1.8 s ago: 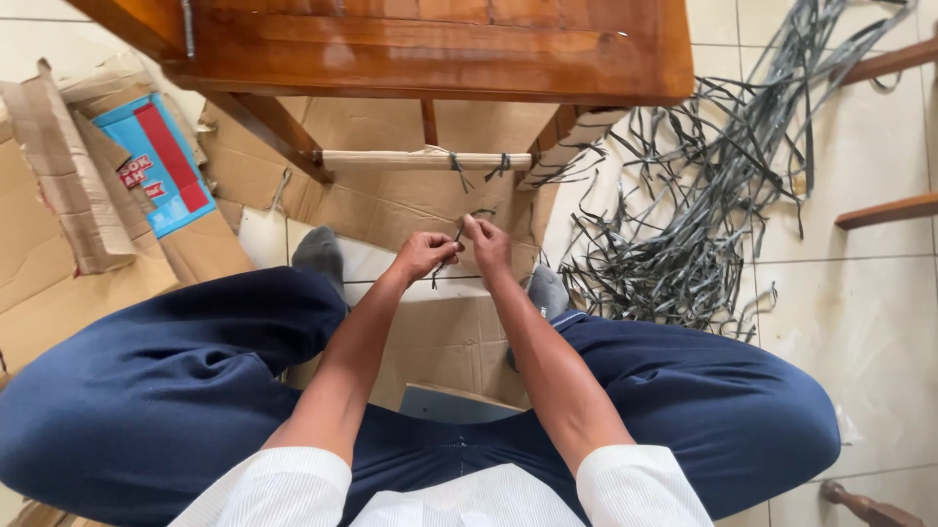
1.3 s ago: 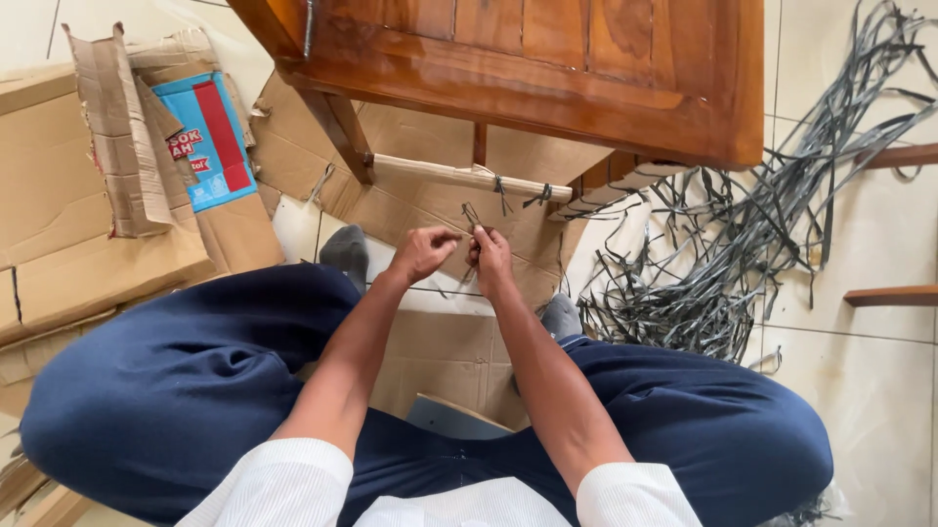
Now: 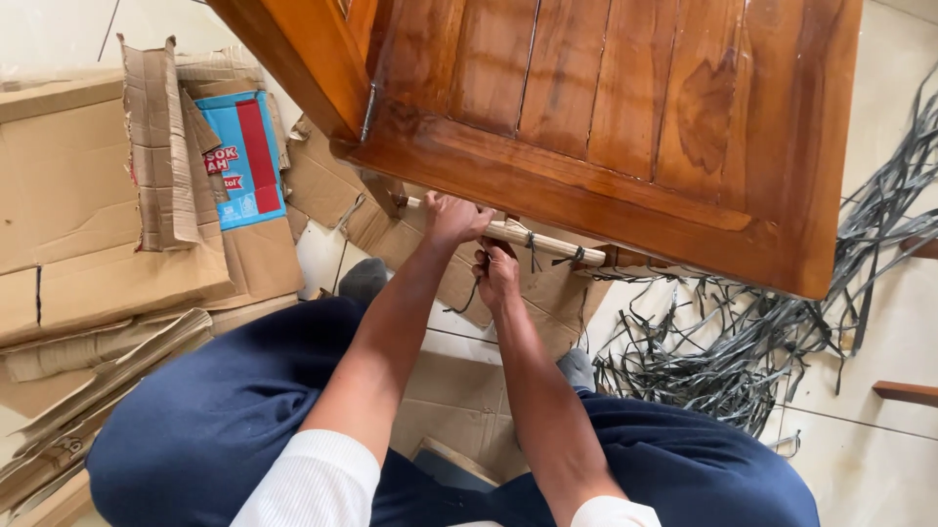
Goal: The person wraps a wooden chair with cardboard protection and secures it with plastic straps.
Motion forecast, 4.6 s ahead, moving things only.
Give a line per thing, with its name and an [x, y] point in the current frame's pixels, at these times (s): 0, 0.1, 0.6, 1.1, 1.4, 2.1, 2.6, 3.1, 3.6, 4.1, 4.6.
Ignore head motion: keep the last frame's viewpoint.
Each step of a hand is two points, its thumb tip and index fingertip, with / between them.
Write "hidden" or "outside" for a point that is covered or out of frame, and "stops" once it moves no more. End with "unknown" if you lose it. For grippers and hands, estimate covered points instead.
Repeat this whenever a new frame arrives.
short dark plastic strap: [479, 271] [479, 272] [488, 260] [485, 220] [492, 221] [488, 217] [487, 225] [485, 225] stops
left hand: [494, 205]/[479, 198] [500, 204]/[481, 194] [498, 205]/[485, 194] [492, 208]/[486, 209] [492, 214]/[489, 215] [491, 216]/[481, 222] [490, 213]/[481, 219] [487, 209]/[485, 217] [490, 215]/[487, 217] [489, 224]/[488, 219] [485, 227]/[486, 225]
right hand: [485, 238]/[486, 233] [485, 239]/[485, 234] [491, 244]/[488, 234] [485, 243]/[479, 244] [508, 207]/[503, 221] [522, 190]/[499, 199] [491, 252]/[490, 241] [483, 242]/[479, 227] [476, 255]/[471, 252] [480, 249]/[484, 250] [478, 238]/[481, 232]

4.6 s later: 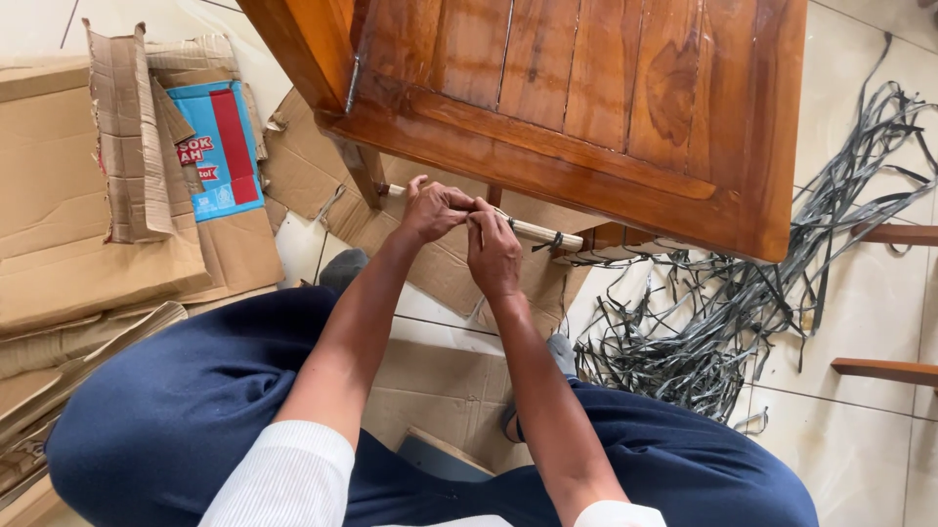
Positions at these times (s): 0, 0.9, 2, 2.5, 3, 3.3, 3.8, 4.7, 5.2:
left hand: [475, 213]/[476, 211] [475, 216]/[476, 213] [482, 209]/[482, 206] [472, 189]/[467, 192] [467, 182]/[460, 188] [469, 186]/[463, 192] [477, 199]/[470, 203] [471, 210]/[471, 207] [470, 211]/[468, 209]
right hand: [471, 220]/[474, 215] [485, 215]/[491, 213] [491, 213]/[488, 215] [483, 223]/[481, 224] [474, 234]/[472, 233] [482, 232]/[477, 223] [477, 217]/[481, 208] [477, 212]/[483, 211] [479, 209]/[485, 208]

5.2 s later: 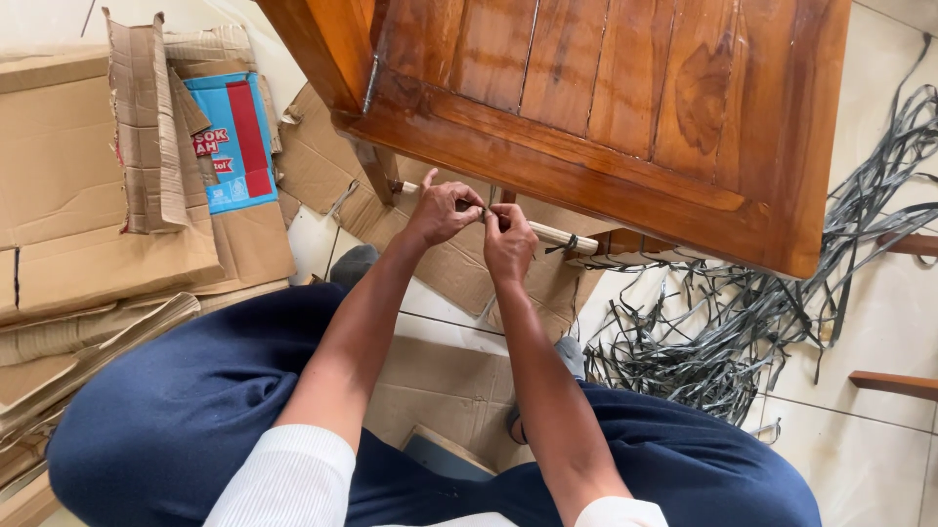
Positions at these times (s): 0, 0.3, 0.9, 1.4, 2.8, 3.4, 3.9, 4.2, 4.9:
right hand: [489, 208]/[496, 207] [488, 210]/[490, 207] [485, 212]/[489, 208] [485, 213]/[487, 210] [484, 212]/[485, 210] [483, 210]/[484, 208] [482, 226]/[484, 225] [479, 229]/[482, 227] [492, 269]/[489, 266]

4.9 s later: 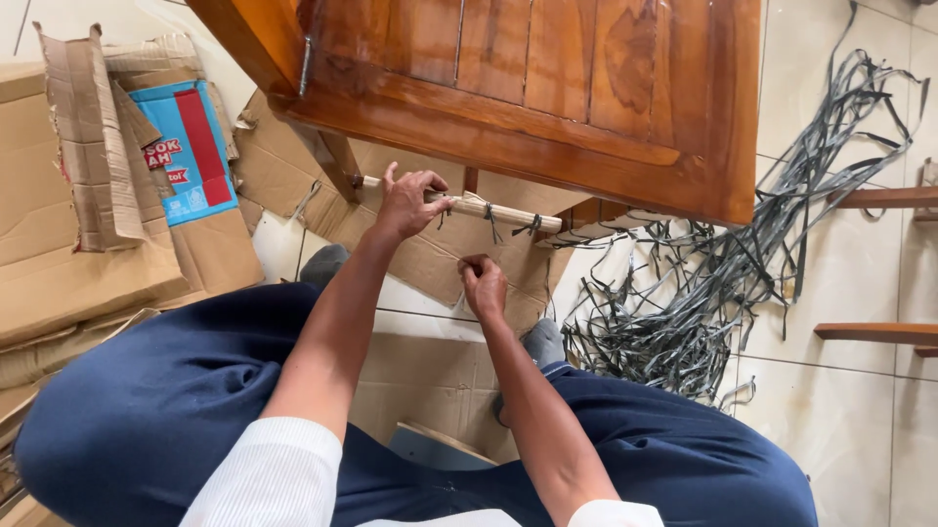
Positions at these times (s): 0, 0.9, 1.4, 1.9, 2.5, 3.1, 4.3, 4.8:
varnished wooden chair: [519, 88] [521, 79] [526, 71] [541, 63] [557, 76] [520, 77] [566, 72] [566, 72]
short dark plastic strap: [444, 205] [507, 189] stops
short dark plastic strap: hidden hidden hidden hidden hidden hidden [558, 251] [496, 256]
flat brown cardboard sheet: [425, 234] [425, 234] [430, 205] [436, 192] [461, 161] [465, 171] stops
left hand: [452, 202]/[442, 190] [409, 181]/[403, 162] [417, 190]/[411, 173] [437, 185]/[424, 173] [454, 192]/[443, 180] [479, 229]/[470, 179] [521, 249]/[514, 253] [494, 236]/[494, 239]
right hand: [466, 264]/[464, 261] [613, 184]/[612, 175] [630, 172]/[619, 153] [671, 135]/[645, 140] [712, 119]/[680, 131] [574, 248]/[567, 258] [542, 277]/[546, 253] [509, 280]/[509, 278]

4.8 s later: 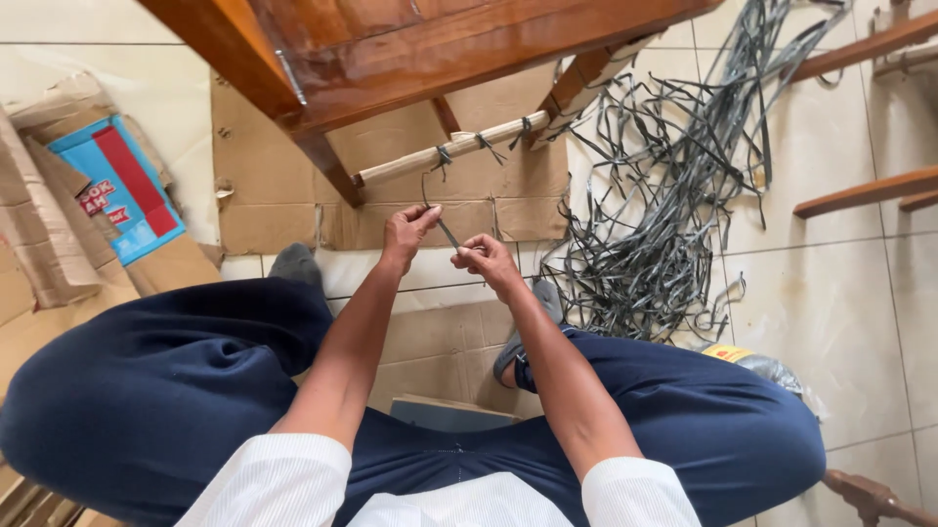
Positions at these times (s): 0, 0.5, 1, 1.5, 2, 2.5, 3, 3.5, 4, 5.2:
short dark plastic strap: [444, 228] [424, 209] [446, 257] [421, 231] [407, 218] [409, 215] [400, 184] [384, 178] [390, 184] [392, 170]
left hand: [437, 209]/[440, 213] [432, 214]/[432, 216] [397, 187]/[395, 165] [397, 174]/[391, 162] [404, 153]/[401, 153] [400, 153]/[378, 143] [398, 156]/[394, 160] [388, 161]/[386, 162] [389, 157]/[388, 160] [388, 164]/[392, 155]
right hand: [462, 248]/[462, 248] [434, 230]/[431, 223] [443, 253]/[439, 252] [414, 197]/[409, 193] [409, 191]/[405, 191] [408, 191]/[401, 184] [406, 204]/[403, 207] [393, 219]/[391, 219] [398, 196]/[396, 201] [399, 150]/[396, 151]

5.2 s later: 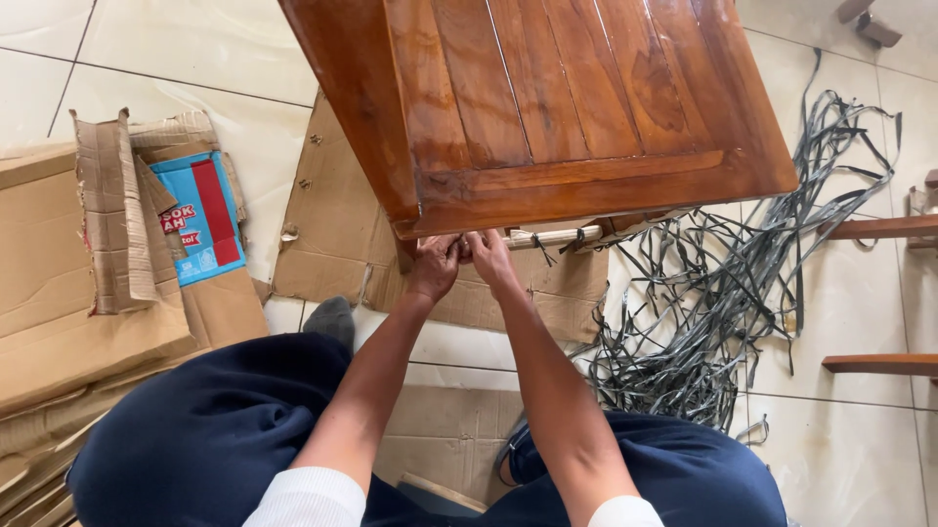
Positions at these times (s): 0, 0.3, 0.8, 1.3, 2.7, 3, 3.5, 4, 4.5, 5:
short dark plastic strap: [457, 247] [462, 266] [458, 282] hidden [457, 275] stops
left hand: [457, 243]/[462, 235] [460, 241]/[461, 236] [462, 244]/[461, 245] [465, 255]/[460, 241] [455, 255]/[454, 255] [455, 256]/[457, 254] [461, 268]/[462, 264] [462, 273]/[465, 267] [455, 275]/[458, 268] [456, 276]/[456, 271]
right hand: [467, 230]/[462, 230] [472, 250]/[466, 256] [463, 272]/[453, 272] [459, 279]/[444, 272] [467, 288]/[471, 293] [462, 286]/[468, 290] [461, 283]/[465, 277] [464, 282]/[465, 275] [463, 277]/[465, 269] [467, 273]/[477, 276]

